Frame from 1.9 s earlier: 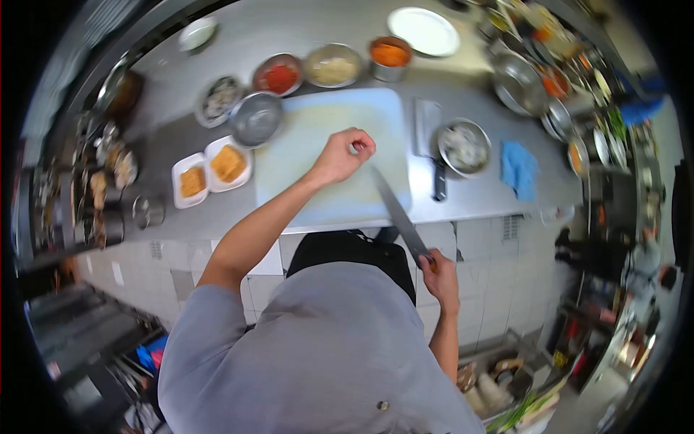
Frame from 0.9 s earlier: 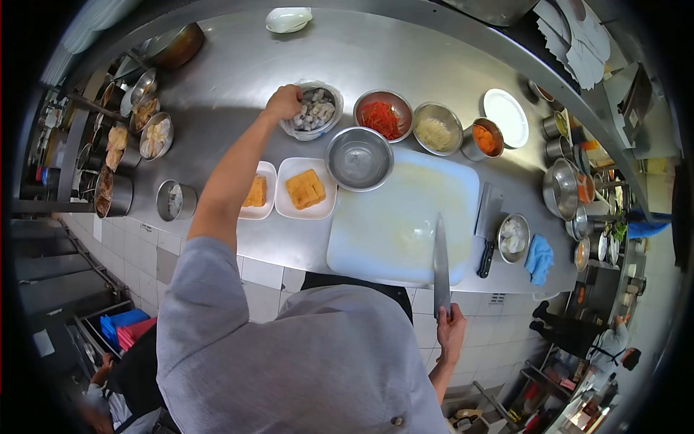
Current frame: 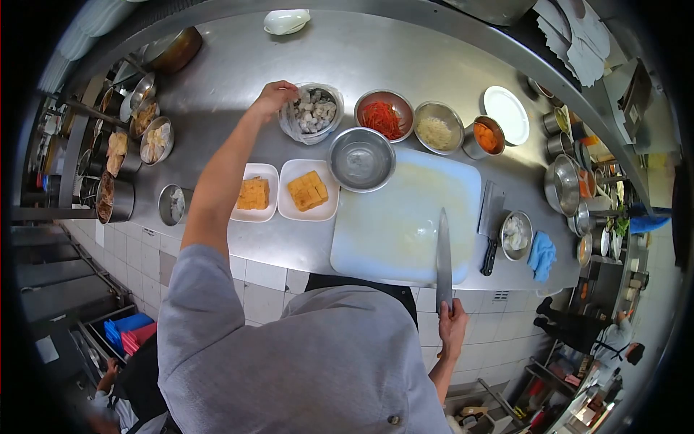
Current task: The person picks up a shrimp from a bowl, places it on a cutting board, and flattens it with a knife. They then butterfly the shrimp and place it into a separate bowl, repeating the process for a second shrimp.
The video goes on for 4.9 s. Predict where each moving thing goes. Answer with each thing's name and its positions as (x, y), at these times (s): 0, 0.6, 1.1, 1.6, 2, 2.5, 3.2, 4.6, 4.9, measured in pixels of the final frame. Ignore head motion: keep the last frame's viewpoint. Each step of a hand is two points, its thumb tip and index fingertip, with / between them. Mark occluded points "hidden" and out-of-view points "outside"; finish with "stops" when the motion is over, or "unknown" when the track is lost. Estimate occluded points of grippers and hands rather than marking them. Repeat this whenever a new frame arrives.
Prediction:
chef's knife with yellow handle: (444, 275) (443, 274) (444, 273) (452, 278) (464, 281) (453, 282) (453, 280) (453, 267) (450, 282)
raw shrimp: hidden hidden (303, 104) (324, 95) (438, 235) (437, 239) (436, 240) (441, 245) (441, 245)
left hand: (295, 96)/(298, 91) (304, 113)/(301, 111) (305, 111)/(300, 99) (322, 87)/(326, 83) (437, 242)/(440, 231) (432, 247)/(423, 244) (434, 246)/(426, 235) (422, 277)/(435, 239) (422, 277)/(435, 239)
right hand: (445, 301)/(447, 312) (443, 303)/(444, 309) (445, 302)/(447, 307) (459, 305)/(460, 309) (468, 307)/(469, 308) (461, 307)/(461, 302) (460, 306)/(460, 301) (463, 292)/(463, 285) (458, 307)/(458, 303)

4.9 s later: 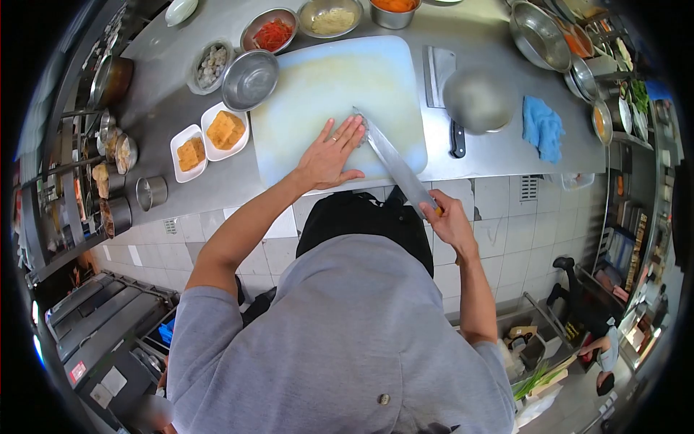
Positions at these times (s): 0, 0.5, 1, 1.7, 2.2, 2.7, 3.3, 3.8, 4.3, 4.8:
chef's knife with yellow handle: (402, 174) (403, 201) (419, 206) (415, 198) (408, 195) (411, 194) (413, 192) (410, 190) (409, 190) (415, 187)
left hand: (362, 175)/(361, 126) (362, 174)/(362, 127) (358, 127)/(349, 114) (347, 126)/(345, 119) (348, 126)/(354, 115) (350, 122)/(351, 117) (344, 112)/(345, 111) (346, 125)/(349, 119) (349, 123)/(344, 116) (253, 81)/(254, 75)
right hand: (420, 204)/(424, 199) (419, 232)/(421, 228) (437, 244)/(440, 237) (434, 231)/(437, 225) (431, 230)/(435, 224) (434, 226)/(437, 220) (436, 226)/(439, 219) stops

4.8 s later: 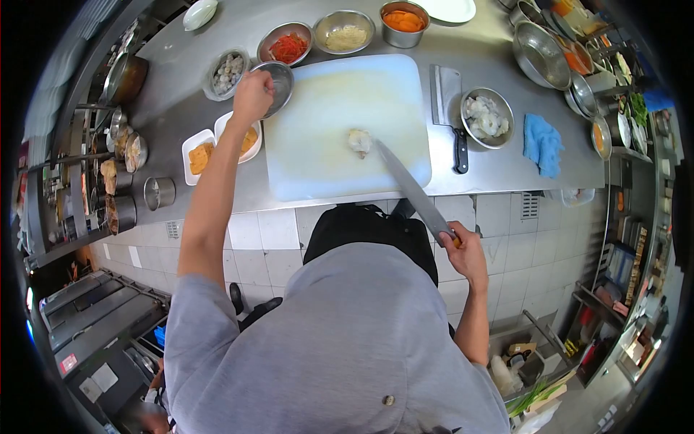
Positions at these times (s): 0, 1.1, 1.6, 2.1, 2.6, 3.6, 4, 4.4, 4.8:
chef's knife with yellow handle: (420, 200) (429, 200) (428, 205) (425, 196) (418, 183) (401, 178) (404, 181) (404, 179) (411, 180)
raw shrimp: (359, 142) (364, 144) (477, 107) hidden hidden hidden hidden hidden hidden
raw shrimp: hidden hidden hidden hidden hidden hidden (219, 64) (202, 71) (209, 79)
left hand: (268, 91)/(269, 85) (359, 141)/(362, 134) (480, 106)/(477, 100) (349, 127)/(346, 126) (206, 90)/(207, 86) (229, 71)/(226, 67) (216, 65)/(219, 61) (204, 66)/(205, 60) (203, 69)/(205, 66)
right hand: (442, 235)/(445, 229) (444, 234)/(448, 229) (443, 237)/(447, 233) (441, 230)/(445, 225) (434, 218)/(440, 218) (405, 214)/(414, 215) (408, 215)/(416, 218) (410, 213)/(418, 214) (422, 214)/(428, 213)

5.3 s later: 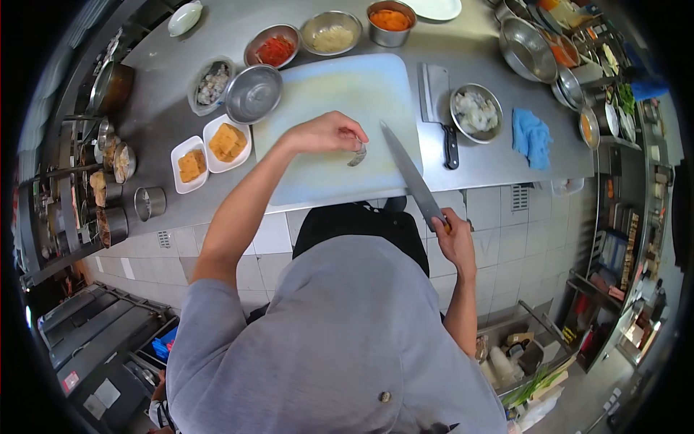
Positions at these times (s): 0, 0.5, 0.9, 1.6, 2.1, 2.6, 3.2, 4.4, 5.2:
chef's knife with yellow handle: (418, 187) (418, 191) (415, 188) (409, 190) (398, 171) (406, 188) (405, 219) (415, 200) (410, 199)
left hand: (355, 143)/(364, 137) (373, 159)/(364, 149) (369, 159)/(360, 145) (359, 187)/(369, 152) (360, 190)/(369, 151) (361, 191)/(369, 151) (371, 171)/(367, 144) (360, 163)/(361, 159) (351, 141)/(351, 137)
right hand: (435, 218)/(439, 217) (436, 222)/(439, 219) (433, 218)/(436, 218) (428, 222)/(429, 219) (419, 199)/(419, 196) (428, 218)/(429, 215) (427, 256)/(429, 252) (439, 229)/(442, 227) (436, 232)/(439, 230)

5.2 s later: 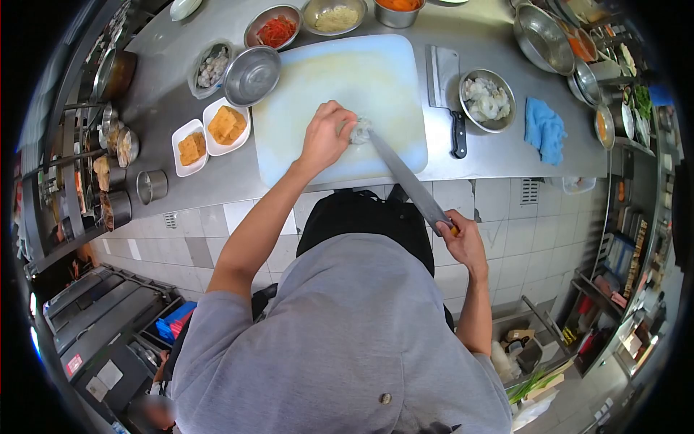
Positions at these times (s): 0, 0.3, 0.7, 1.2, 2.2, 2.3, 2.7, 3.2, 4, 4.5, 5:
chef's knife with yellow handle: (413, 188) (413, 191) (412, 189) (413, 190) (395, 179) (394, 178) (423, 169) (433, 169) (434, 94) (428, 89) (428, 89)
left hand: (352, 124)/(351, 120) (353, 120)/(352, 120) (334, 119)/(333, 118) (347, 118)/(345, 116) (315, 140)/(318, 145) (311, 142)/(314, 146) (245, 90)/(248, 91) (253, 77)/(256, 70) (322, 110)/(322, 107) (334, 136)/(337, 133) (312, 131)/(311, 128)
right hand: (439, 224)/(442, 221) (436, 226)/(440, 223) (436, 225)/(439, 222) (436, 227)/(440, 223) (421, 209)/(425, 205) (422, 211)/(425, 207) (439, 205)/(442, 201) (442, 206)/(444, 204) (441, 142)/(451, 124) (413, 147)/(416, 134) (347, 143)/(351, 124)

